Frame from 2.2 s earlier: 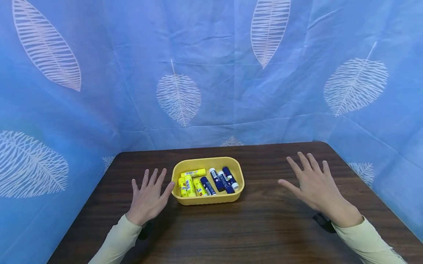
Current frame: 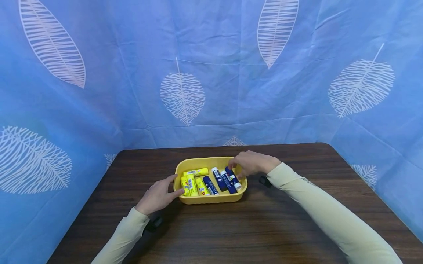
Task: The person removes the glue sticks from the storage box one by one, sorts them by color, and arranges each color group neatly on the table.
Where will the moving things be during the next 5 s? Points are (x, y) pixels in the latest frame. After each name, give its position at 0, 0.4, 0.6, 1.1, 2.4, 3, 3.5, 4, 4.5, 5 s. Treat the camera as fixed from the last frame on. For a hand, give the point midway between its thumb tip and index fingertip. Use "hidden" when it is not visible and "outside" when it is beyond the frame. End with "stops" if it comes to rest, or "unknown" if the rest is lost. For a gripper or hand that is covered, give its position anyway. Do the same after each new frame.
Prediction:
dark blue glue stick: (233, 178) (234, 179) (234, 179) (233, 178) (224, 173) (231, 166) (242, 158) (256, 158) (262, 161) (262, 164)
right hand: (240, 175) (240, 179) (239, 181) (236, 182) (237, 171) (242, 165) (253, 158) (266, 157) (272, 161) (271, 165)

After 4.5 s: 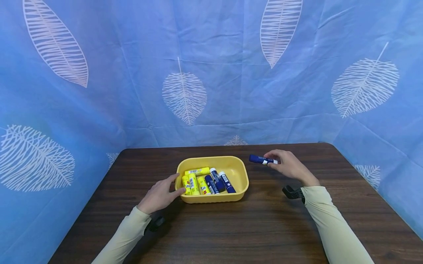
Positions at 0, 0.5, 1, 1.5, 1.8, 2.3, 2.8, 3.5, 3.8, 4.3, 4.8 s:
dark blue glue stick: (263, 161) (263, 164) (261, 167) (258, 170) (258, 170) (258, 170) (258, 170) (258, 170) (258, 170) (252, 171) (252, 171)
right hand: (274, 161) (273, 165) (272, 167) (268, 168) (267, 170) (267, 169) (266, 169) (266, 168) (266, 167) (260, 161) (245, 175)

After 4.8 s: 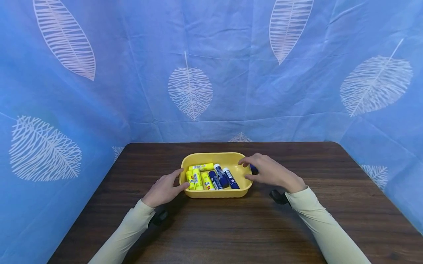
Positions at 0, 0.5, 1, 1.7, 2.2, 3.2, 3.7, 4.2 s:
dark blue glue stick: (231, 179) (231, 179) (231, 179) (231, 180) (231, 180) (228, 169) (236, 168) (257, 168)
right hand: (249, 172) (244, 178) (240, 180) (236, 182) (236, 183) (234, 174) (244, 174) (265, 170)

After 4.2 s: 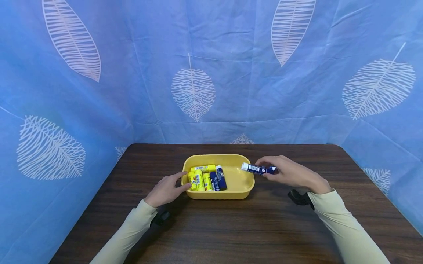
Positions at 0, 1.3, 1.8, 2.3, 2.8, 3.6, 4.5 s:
dark blue glue stick: (259, 169) (270, 171) (268, 172) (267, 175) stops
right hand: (267, 171) (279, 172) (278, 173) stops

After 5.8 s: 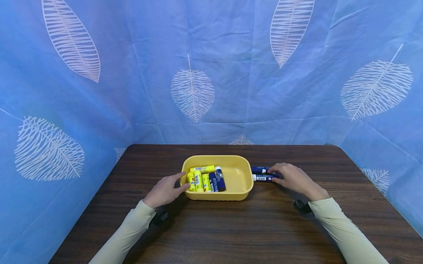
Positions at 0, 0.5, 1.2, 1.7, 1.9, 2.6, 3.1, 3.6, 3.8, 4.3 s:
right hand: (277, 177) (274, 174) (250, 159) (230, 154) (226, 157) (221, 168) (221, 173) (224, 174) (227, 174) (231, 173)

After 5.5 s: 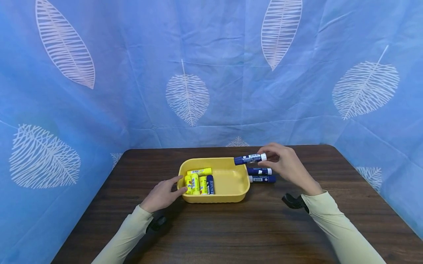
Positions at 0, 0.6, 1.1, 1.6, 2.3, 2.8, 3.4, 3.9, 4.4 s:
dark blue glue stick: (250, 159) (268, 163) (270, 173) (267, 179) (265, 185) stops
right hand: (266, 160) (284, 166) (286, 175) (282, 181) (279, 186) stops

